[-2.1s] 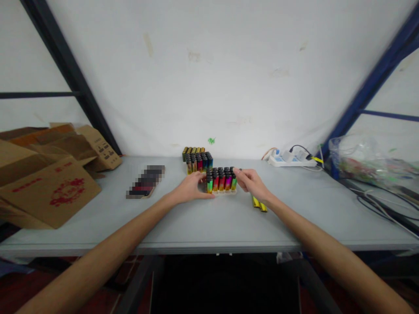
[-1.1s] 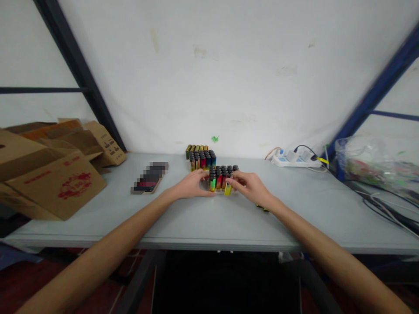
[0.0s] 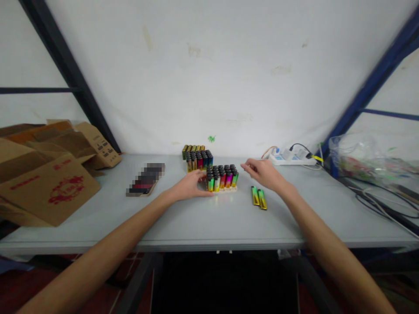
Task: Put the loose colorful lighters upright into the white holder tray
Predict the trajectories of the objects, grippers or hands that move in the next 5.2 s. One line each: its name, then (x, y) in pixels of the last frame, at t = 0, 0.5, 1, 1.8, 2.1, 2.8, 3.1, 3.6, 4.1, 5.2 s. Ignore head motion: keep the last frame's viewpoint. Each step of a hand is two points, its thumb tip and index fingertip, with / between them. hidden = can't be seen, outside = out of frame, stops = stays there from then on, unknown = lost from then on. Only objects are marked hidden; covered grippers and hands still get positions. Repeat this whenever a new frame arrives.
green and yellow lighter: (255, 195) (254, 196) (246, 174) (244, 174) (237, 180) (224, 184) stops
green and yellow lighter: (262, 199) (262, 199) (262, 199) (262, 199) (262, 199) (262, 199) (262, 199) (270, 197) (251, 165) (248, 173)
right hand: (242, 168)/(247, 175) (245, 193)/(253, 191) (245, 171)/(242, 169) (234, 172)/(241, 181) (231, 175)/(235, 181) (224, 185)/(229, 189) (236, 175)/(243, 184) (266, 201)/(267, 196) (248, 167)/(246, 164) (236, 171)/(244, 181)

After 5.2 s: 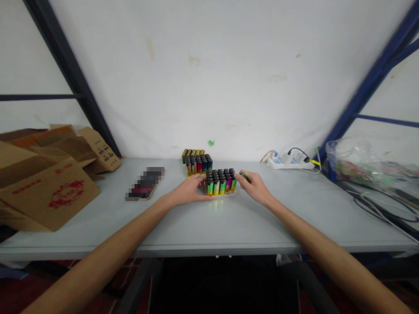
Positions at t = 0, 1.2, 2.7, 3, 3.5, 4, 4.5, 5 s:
white tray of lighters with green front row: (221, 183) (221, 183) (201, 177) (201, 177) (203, 177) (222, 184) stops
white tray of multicolored lighters: (199, 165) (199, 165) (199, 165) (199, 165) (202, 161) (221, 166) stops
green and yellow lighter: (245, 177) (233, 185) hidden hidden hidden hidden hidden hidden
left hand: (213, 199)/(209, 185) (214, 199)/(209, 184) (195, 192)/(187, 186) (195, 192)/(187, 187) (198, 192)/(194, 187) (214, 199)/(209, 193) stops
right hand: (235, 175)/(243, 185) (233, 182)/(240, 187) (210, 193)/(213, 167) (203, 190)/(205, 171) (206, 191)/(209, 175) (224, 198)/(228, 184) stops

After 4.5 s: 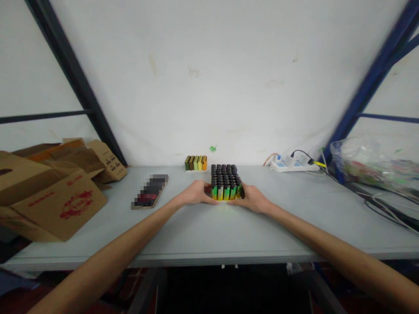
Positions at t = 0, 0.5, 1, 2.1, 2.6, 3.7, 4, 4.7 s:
left hand: (219, 203)/(213, 198) (219, 203)/(214, 198) (219, 203)/(216, 197) (216, 207)/(212, 196) (198, 176)/(189, 185) (197, 180)/(187, 186) (196, 179)/(187, 186) (200, 181)/(189, 188)
right hand: (229, 203)/(232, 187) (229, 202)/(233, 187) (230, 202)/(235, 190) (236, 206)/(231, 184) (253, 177)/(257, 185) (251, 181)/(253, 188) stops

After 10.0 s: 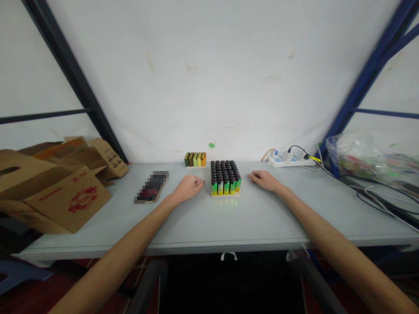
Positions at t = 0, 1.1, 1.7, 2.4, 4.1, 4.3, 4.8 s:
white tray of multicolored lighters: (223, 166) (223, 166) (223, 166) (223, 166) (224, 168) (223, 168) (235, 169)
left hand: (204, 182)/(194, 187) (204, 182)/(194, 188) (204, 181)/(194, 188) (205, 179)/(194, 187) (223, 194)/(214, 160) (223, 191)/(213, 160) (225, 197)/(216, 165)
right hand: (249, 176)/(254, 183) (249, 175)/(254, 183) (248, 174)/(259, 181) (254, 165)/(262, 178) (215, 166)/(212, 161) (209, 165)/(206, 162) (222, 160)/(223, 161)

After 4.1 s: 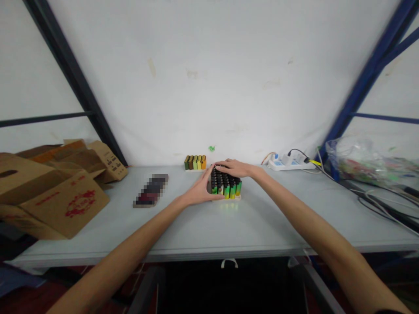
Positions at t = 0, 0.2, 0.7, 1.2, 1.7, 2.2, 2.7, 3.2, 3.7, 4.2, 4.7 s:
white tray of lighters with green front row: (227, 188) (227, 188) (226, 187) (208, 179) (199, 173) stops
white tray of multicolored lighters: (224, 172) (223, 171) (235, 172) (246, 177) (240, 183) (242, 182) (239, 182) (230, 184) (229, 186) (234, 186) (243, 180)
left hand: (223, 197)/(214, 164) (223, 195)/(213, 164) (225, 201)/(216, 169) (207, 192)/(200, 166) (199, 182)/(189, 161) (214, 181)/(211, 181) (233, 197)/(229, 177) (227, 198)/(221, 182) (227, 198)/(222, 183) (226, 197)/(222, 177) (226, 198)/(223, 178)
right hand: (215, 169)/(212, 164) (209, 168)/(206, 165) (222, 163)/(223, 164) (236, 167)/(235, 168) (227, 170)/(228, 172) (249, 189)/(244, 164) (245, 193)/(242, 172) (232, 195)/(232, 163) (219, 188)/(219, 172) (223, 182)/(223, 170) (232, 171)/(235, 168)

